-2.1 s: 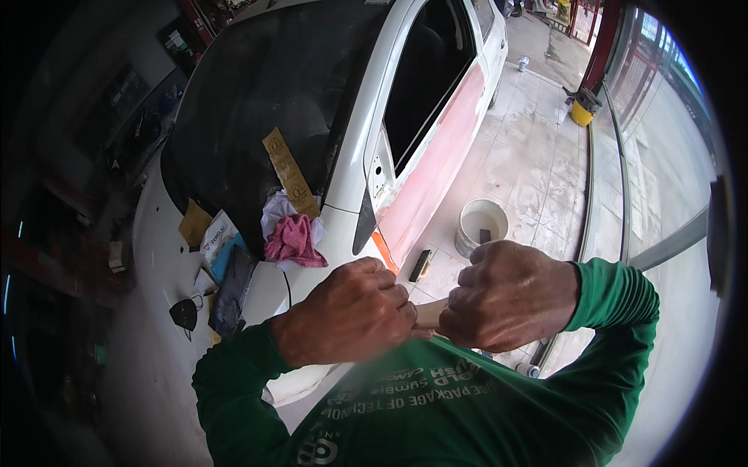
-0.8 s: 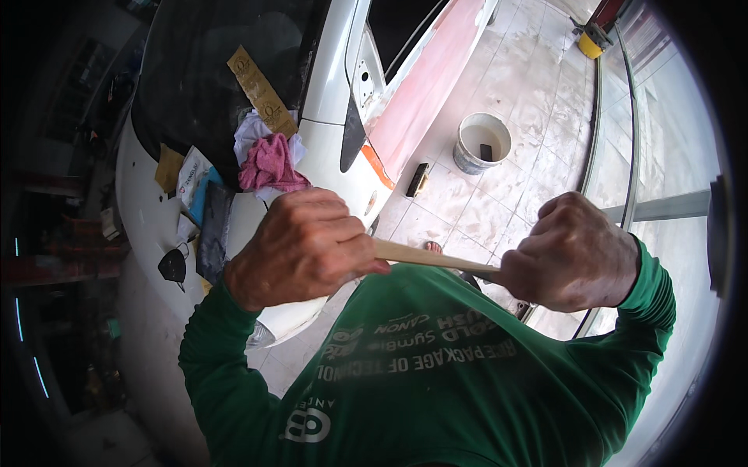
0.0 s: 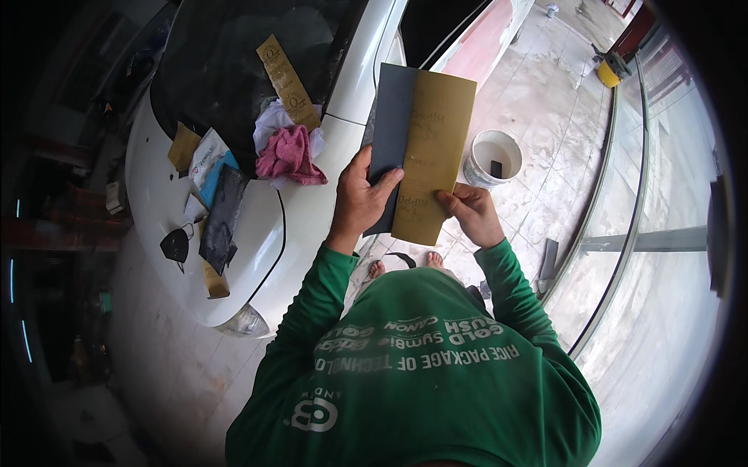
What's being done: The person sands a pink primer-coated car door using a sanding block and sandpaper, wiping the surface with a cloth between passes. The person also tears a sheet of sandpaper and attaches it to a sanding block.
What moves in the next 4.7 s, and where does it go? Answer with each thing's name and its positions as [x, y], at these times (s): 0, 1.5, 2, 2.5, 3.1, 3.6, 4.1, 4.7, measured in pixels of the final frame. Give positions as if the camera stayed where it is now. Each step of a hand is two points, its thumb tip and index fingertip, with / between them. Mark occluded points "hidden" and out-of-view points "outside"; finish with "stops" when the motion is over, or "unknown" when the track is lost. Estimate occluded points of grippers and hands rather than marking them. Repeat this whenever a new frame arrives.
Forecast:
sandpaper sheet, black with tan backing: [423, 152] [439, 189] [423, 177] [419, 164] [425, 160] [431, 171] [418, 229] [410, 233]
left hand: [403, 171]/[393, 145] [409, 176]/[399, 151] [398, 138]/[395, 134] [397, 166]/[388, 179] [393, 189]/[390, 191] [384, 191]/[377, 192] [389, 227]/[384, 221] [394, 246]/[382, 244]
right hand: [442, 195]/[432, 195] [426, 188]/[421, 177] [416, 164]/[409, 161] [425, 129]/[408, 131] [420, 144]/[414, 140] [440, 159]/[434, 152] [432, 233]/[443, 224] [431, 248]/[438, 238]

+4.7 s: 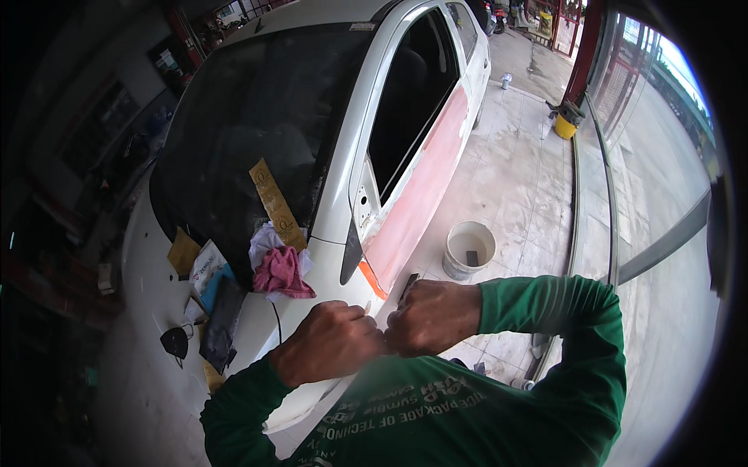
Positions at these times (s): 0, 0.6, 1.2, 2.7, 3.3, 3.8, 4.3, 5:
sandpaper sheet, black with tan backing: [387, 336] [412, 331] [389, 364] [384, 291] [391, 306] [407, 327] [415, 326] [405, 294]
left hand: [375, 347]/[365, 346] [350, 332]/[323, 314] [326, 392]/[290, 378] [366, 275]/[364, 266] [379, 289]/[374, 283] [397, 291]/[393, 290] [405, 289]/[403, 290] [384, 272]/[378, 283]
right hand: [405, 346]/[410, 337] [446, 338]/[453, 326] [479, 359]/[484, 343] [398, 267]/[392, 254] [390, 280]/[391, 278] [408, 291]/[408, 289] [418, 293]/[417, 291] [417, 294]/[416, 248]

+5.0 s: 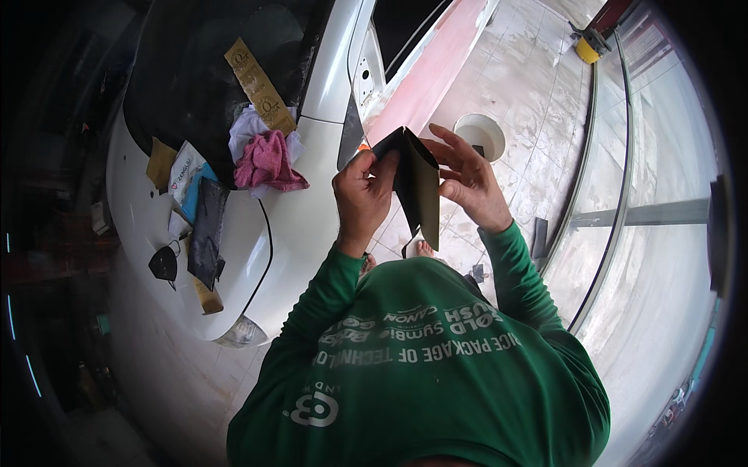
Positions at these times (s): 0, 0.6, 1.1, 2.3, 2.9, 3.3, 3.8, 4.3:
sandpaper sheet, black with tan backing: [418, 184] [415, 196] [415, 193] [410, 189] [412, 193] [403, 178] [475, 149] [385, 162]
narrow black sandpaper strip: hidden hidden [370, 187] [379, 168] [356, 186] [357, 170] [218, 190] [165, 168]
left hand: [392, 155]/[383, 170] [393, 159]/[379, 182] [342, 150]/[355, 161] [377, 186]/[371, 204] [350, 182]/[357, 201] [361, 184]/[352, 207] [219, 194]/[230, 195] [255, 141]/[260, 121]
right hand: [436, 186]/[434, 129] [423, 162]/[412, 154] [433, 148]/[405, 146] [415, 164]/[398, 172] [422, 176]/[407, 179] [401, 197]/[392, 204] [467, 168]/[453, 162] [407, 207]/[395, 196]

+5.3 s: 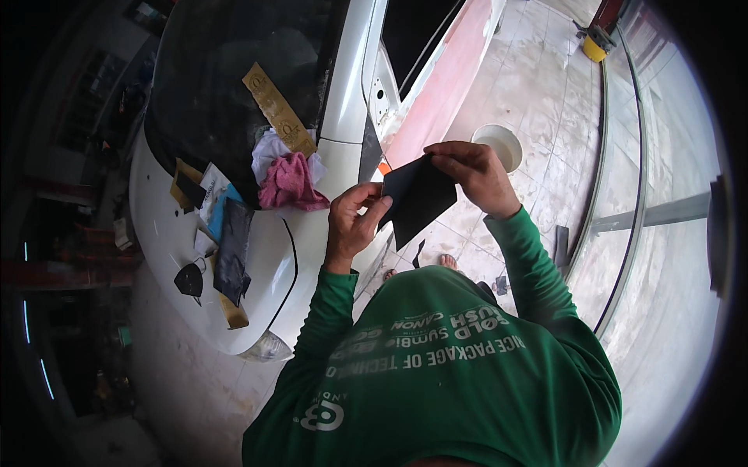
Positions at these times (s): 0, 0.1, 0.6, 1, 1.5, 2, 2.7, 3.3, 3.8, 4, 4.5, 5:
sandpaper sheet, black with tan backing: [418, 198] [421, 200] [423, 232] [435, 246] [435, 247] [430, 206] [421, 206] [444, 221] [452, 220] [452, 216] [457, 223] [454, 223]
left hand: [387, 201]/[384, 192] [393, 208]/[391, 190] [417, 208]/[411, 204] [427, 218]/[425, 215] [426, 219]/[425, 217] [429, 210]/[420, 200] [367, 160]/[377, 181] [383, 171]/[392, 185] [419, 206]/[413, 216] [401, 201]/[395, 218] [386, 200]/[383, 213] [412, 225]/[401, 229]
right hand: [441, 164]/[431, 154] [439, 165]/[431, 156] [429, 205]/[429, 200] [437, 218]/[437, 215] [438, 220]/[437, 217] [435, 169]/[436, 168] [454, 164]/[451, 178] [468, 182]/[461, 201] [465, 182]/[461, 189] [458, 201]/[456, 210] [472, 204]/[467, 220] [463, 220]/[460, 231]

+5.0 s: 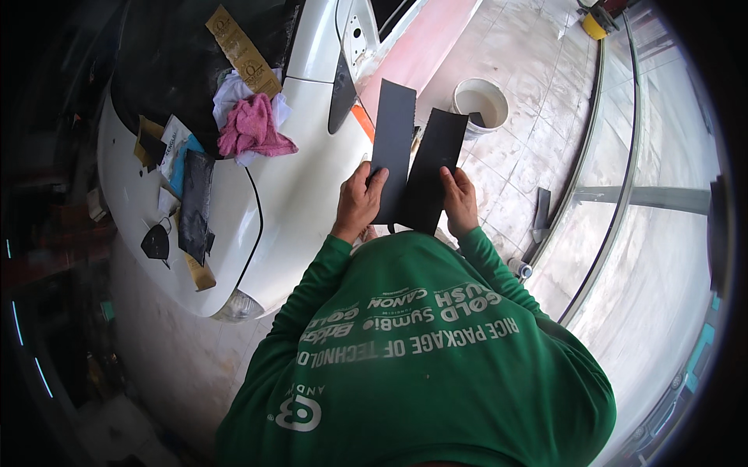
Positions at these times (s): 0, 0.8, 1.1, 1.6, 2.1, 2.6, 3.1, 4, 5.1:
sandpaper sheet, black with tan backing: [432, 170] [511, 115] [440, 104] [333, 133] [348, 250] [413, 235] [558, 166] [509, 206] [543, 140]
wide black sandpaper strip: [392, 149] [151, 162] [137, 160] [149, 196] hidden hidden hidden hidden hidden
sanding block with cream handle: [410, 142] [410, 142] [410, 142] [410, 142] [410, 142] [410, 142] [410, 142] [410, 142] [479, 156]
left hand: [386, 170]/[373, 174] [161, 174]/[175, 171] [126, 167]/[141, 162] [323, 193]/[325, 172] [368, 250]/[368, 249] [437, 256]/[409, 250] [438, 281]/[432, 283] [436, 160]/[424, 155] [526, 112]/[509, 96]
right hand: [443, 168]/[439, 180] [517, 128]/[515, 121] [449, 114]/[447, 110] [368, 110]/[349, 106] [328, 252]/[281, 239] [404, 225]/[398, 223] [560, 155]/[560, 150] [517, 188]/[507, 192] [523, 128]/[513, 123]

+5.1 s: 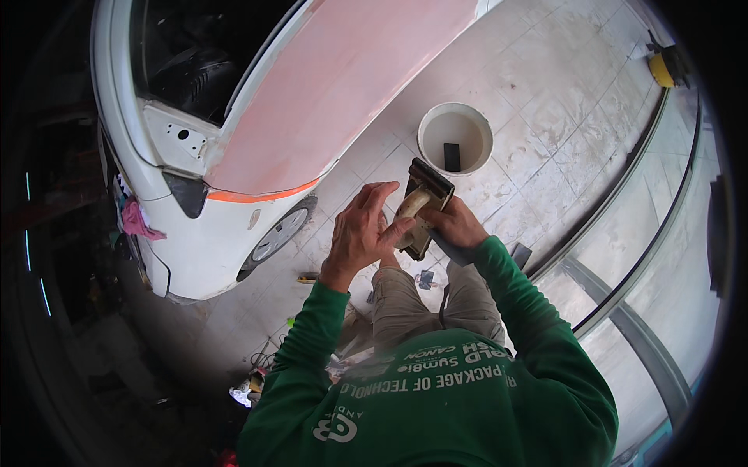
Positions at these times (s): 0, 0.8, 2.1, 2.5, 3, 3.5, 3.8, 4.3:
sandpaper sheet, black with tan backing: [451, 249] [419, 341] [367, 372] [364, 381] [356, 380] [373, 372] [378, 374] [382, 366]
sanding block with cream handle: [421, 208] [364, 211] [339, 186] [337, 204] [328, 202] [365, 184] [372, 185] [367, 202]
left hand: [411, 220]/[394, 187] [290, 313]/[303, 307] [319, 312]/[316, 302] [299, 302]/[305, 291] [300, 311]/[294, 308] [318, 308]/[309, 304] [315, 298]/[326, 308] [319, 333]/[300, 315]
right hand: [425, 225]/[415, 214] [351, 329]/[313, 290] [309, 348]/[298, 320] [316, 364]/[271, 337] [305, 363]/[260, 329] [326, 339]/[310, 322] [328, 341]/[309, 321] [313, 347]/[297, 314]

